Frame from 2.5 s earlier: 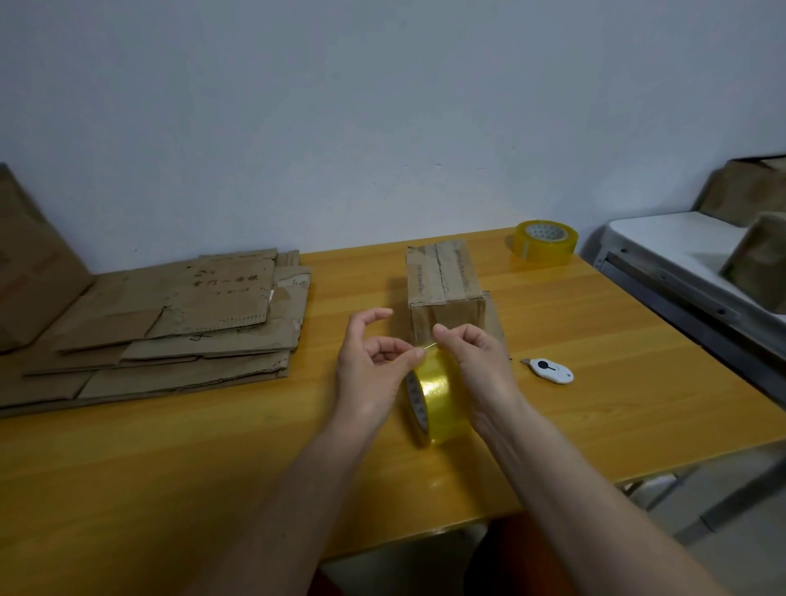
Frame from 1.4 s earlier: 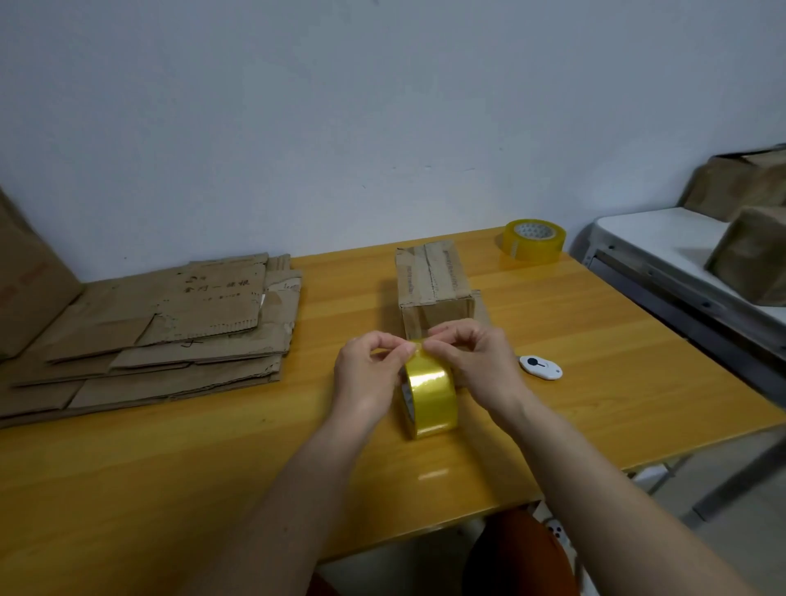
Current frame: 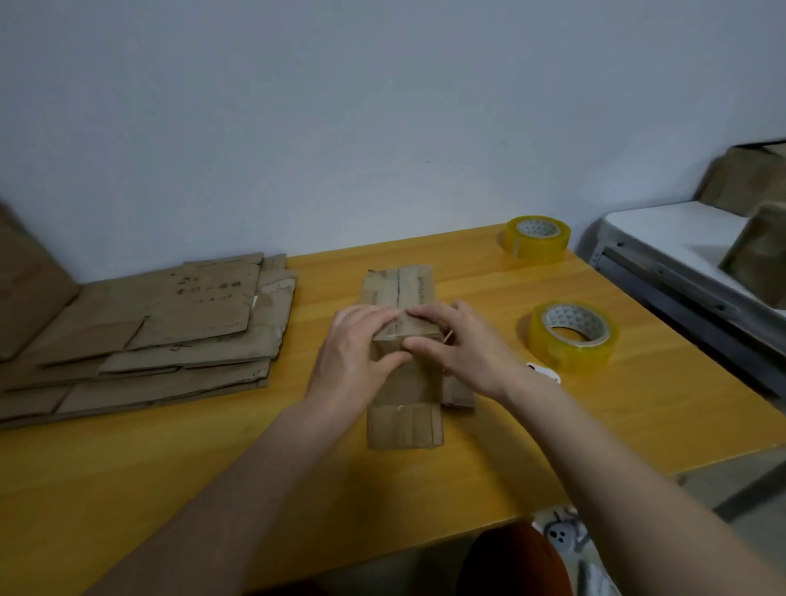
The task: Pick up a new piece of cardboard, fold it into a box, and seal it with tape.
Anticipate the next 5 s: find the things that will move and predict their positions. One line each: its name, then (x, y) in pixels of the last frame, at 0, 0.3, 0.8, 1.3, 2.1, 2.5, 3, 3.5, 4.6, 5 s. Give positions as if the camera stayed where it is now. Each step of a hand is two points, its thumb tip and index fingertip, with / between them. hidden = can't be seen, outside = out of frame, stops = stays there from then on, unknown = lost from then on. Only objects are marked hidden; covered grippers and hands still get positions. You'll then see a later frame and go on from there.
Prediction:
small cardboard box: (403, 350) (392, 358) (394, 366) (395, 361) (401, 354) (405, 353) (404, 353) (400, 358) (401, 354) (410, 340)
left hand: (407, 350)/(397, 306) (402, 378)/(390, 329) (408, 384)/(384, 346) (411, 382)/(374, 309) (406, 373)/(384, 331) (410, 373)/(382, 333) (423, 383)/(379, 320) (415, 380)/(375, 309) (388, 370)/(378, 334) (433, 350)/(437, 307)
right hand: (403, 340)/(406, 309) (401, 370)/(402, 326) (419, 384)/(409, 332) (391, 320)/(386, 311) (384, 299)/(374, 283) (383, 275)/(385, 287) (378, 300)/(384, 273) (422, 367)/(400, 341) (419, 373)/(403, 338) (467, 346)/(470, 306)

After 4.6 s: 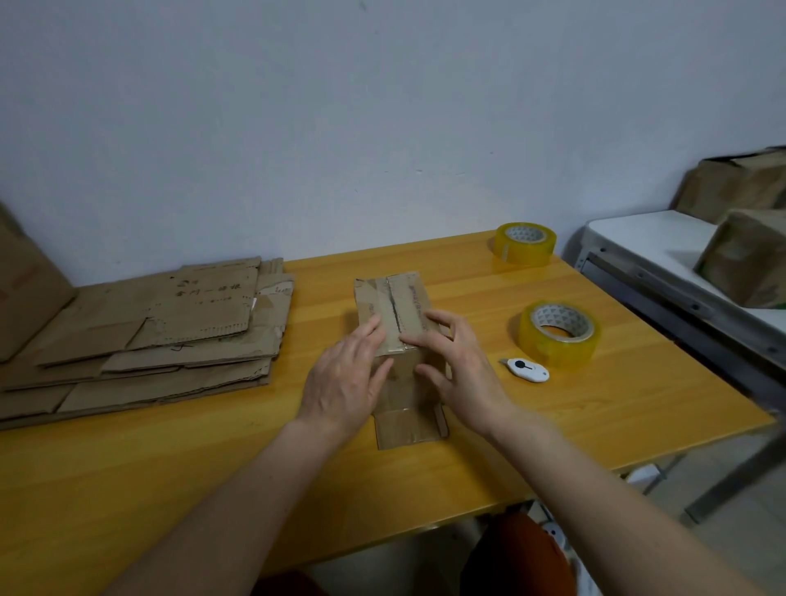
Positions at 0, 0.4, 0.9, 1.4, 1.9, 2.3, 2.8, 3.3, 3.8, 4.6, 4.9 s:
small cardboard box: (400, 348) (408, 334) (410, 333) (394, 317) stops
yellowish roll of packing tape: (559, 334) (559, 334) (555, 334) (493, 321) (471, 328) (474, 327) (497, 345) (487, 346) (476, 343) (489, 341) (515, 302)
left hand: (388, 364)/(378, 330) (431, 345)/(434, 304) (421, 339)/(427, 302) (454, 320)/(446, 271) (469, 356)/(456, 343) (461, 340)/(454, 344) (436, 341)/(435, 351) (432, 356)/(431, 356) (389, 362)/(393, 361) (365, 361)/(359, 357) (346, 333)/(340, 333)
right hand: (417, 367)/(401, 334) (462, 341)/(464, 303) (574, 357)/(565, 329) (493, 351)/(501, 334) (462, 345)/(473, 336) (459, 357)/(479, 309) (493, 340)/(546, 305) (500, 341)/(520, 326) (490, 361)/(492, 327) (501, 349)/(500, 321) (546, 316)/(536, 278)

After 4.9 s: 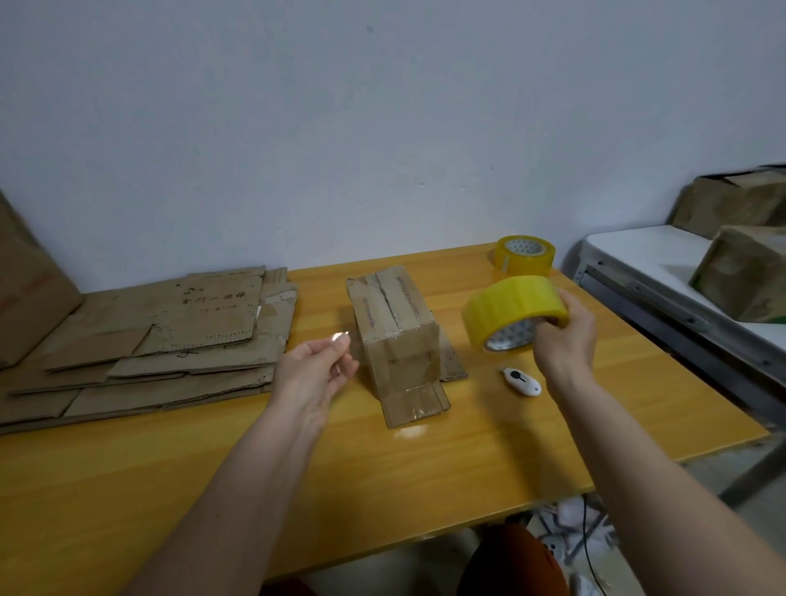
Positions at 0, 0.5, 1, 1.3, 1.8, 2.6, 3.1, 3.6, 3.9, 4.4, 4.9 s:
small cardboard box: (397, 335) (397, 335) (397, 335) (397, 335) (372, 334) (407, 314) (413, 318) (409, 313) stops
yellowish roll of packing tape: (515, 313) (505, 312) (496, 333) (479, 342) (448, 362) (414, 396) (408, 393) (408, 394) (414, 400) stops
small white box cutter: (522, 381) (522, 381) (522, 381) (522, 381) (522, 381) (522, 381) (516, 366) (509, 349) (402, 330) (394, 333) (463, 347)
left hand: (350, 342)/(344, 342) (356, 336)/(350, 337) (368, 344)/(364, 345) (355, 338)/(363, 342) (370, 325)/(369, 320) (390, 320)/(377, 297) (393, 343)/(376, 296) (395, 347)/(346, 294) (395, 350)/(367, 333) (392, 355)/(374, 323) (393, 354)/(360, 328)
right hand: (544, 328)/(535, 291) (533, 311)/(520, 284) (522, 327)/(510, 305) (500, 330)/(492, 307) (469, 357)/(465, 340) (395, 387)/(407, 369) (495, 349)/(492, 354) (505, 352)/(498, 339) (404, 333)/(389, 320) (395, 334)/(386, 323) (462, 350)/(460, 350)

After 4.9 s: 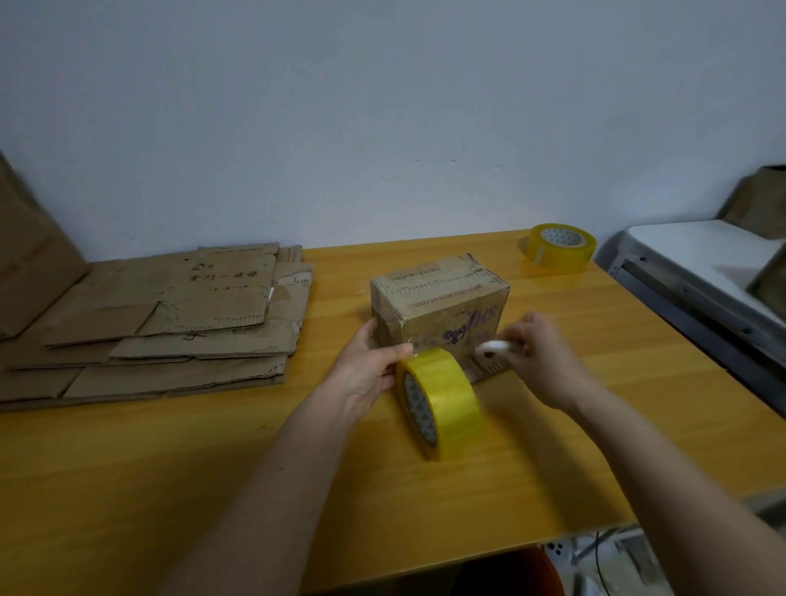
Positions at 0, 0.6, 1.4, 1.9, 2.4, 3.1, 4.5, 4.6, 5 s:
small cardboard box: (440, 312) (440, 312) (440, 312) (440, 312) (440, 312) (440, 312) (434, 336) (427, 343) (406, 359)
yellowish roll of packing tape: (437, 402) (437, 402) (429, 426) (430, 432) (433, 434) (432, 428) (602, 383) stops
small white box cutter: (496, 349) (510, 370) (529, 400) stops
left hand: (418, 354)/(381, 320) (411, 355)/(400, 349) (416, 381)/(405, 338) (402, 376)/(387, 336) (418, 390)/(411, 362) (411, 379)/(409, 379) (408, 275)/(399, 294) (405, 296)/(400, 315) (412, 339)/(417, 313)
right hand: (496, 353)/(494, 354) (399, 319)/(396, 294) (418, 359)/(426, 372) (421, 354)/(427, 380) (429, 356)/(440, 386) (427, 365)/(419, 334) (471, 316)/(481, 290) (462, 296)/(460, 285) (418, 342)/(408, 309)

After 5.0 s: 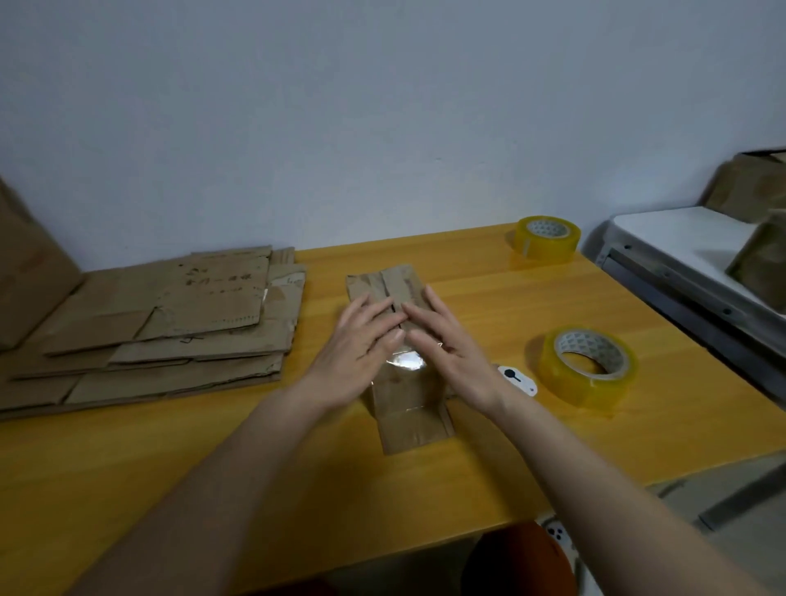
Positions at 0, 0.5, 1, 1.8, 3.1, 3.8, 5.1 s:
small cardboard box: (398, 350) (399, 348) (395, 346) (399, 339) (376, 348) (397, 367) (418, 325)
left hand: (402, 329)/(407, 305) (406, 400)/(396, 317) (391, 364)/(395, 317) (374, 313)/(394, 328) (378, 332)/(363, 311) (374, 344)/(377, 307) (435, 338)/(446, 316)
right hand: (407, 332)/(397, 301) (406, 368)/(403, 310) (396, 363)/(391, 315) (398, 330)/(395, 317) (373, 378)/(380, 317) (451, 319)/(465, 329) (549, 376)/(578, 355)

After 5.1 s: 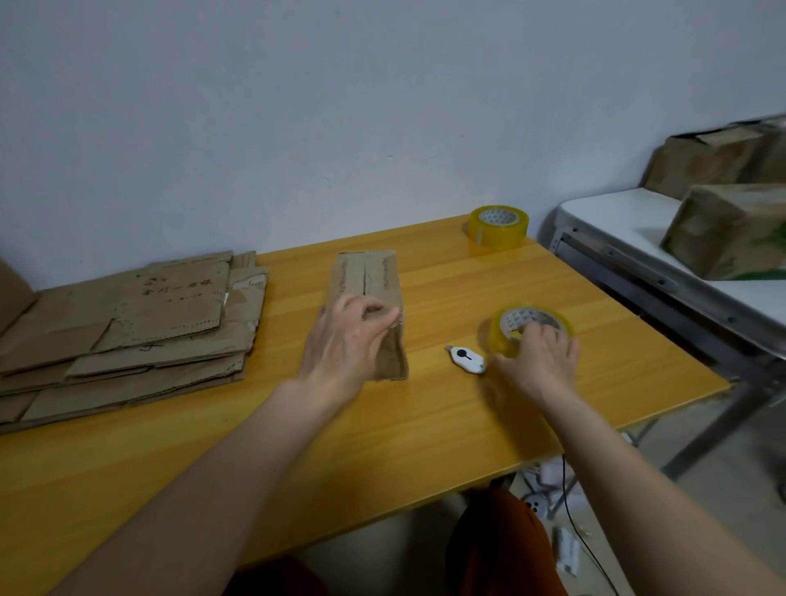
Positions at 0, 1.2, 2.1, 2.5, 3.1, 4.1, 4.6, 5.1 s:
small cardboard box: (367, 313) (352, 308) (352, 308) (352, 308) (352, 308) (360, 293) (372, 294) (376, 293)
yellowish roll of packing tape: (529, 335) (428, 301) (453, 301) (466, 299) (441, 313) (363, 385) (370, 391) (375, 370)
small white box cutter: (467, 359) (467, 359) (467, 359) (467, 359) (467, 359) (467, 359) (467, 359) (464, 339)
left hand: (384, 324)/(394, 303) (392, 300)/(390, 301) (309, 317)/(305, 327) (314, 304)/(312, 311) (320, 327)/(332, 344) (355, 310)/(338, 280) (359, 323)/(342, 274) (368, 340)/(345, 275)
right hand: (497, 352)/(522, 330) (418, 341)/(430, 297) (486, 310)/(480, 282) (499, 299)/(491, 272) (469, 317)/(468, 301) (355, 345)/(371, 332) (372, 329)/(380, 339) (458, 338)/(462, 340)

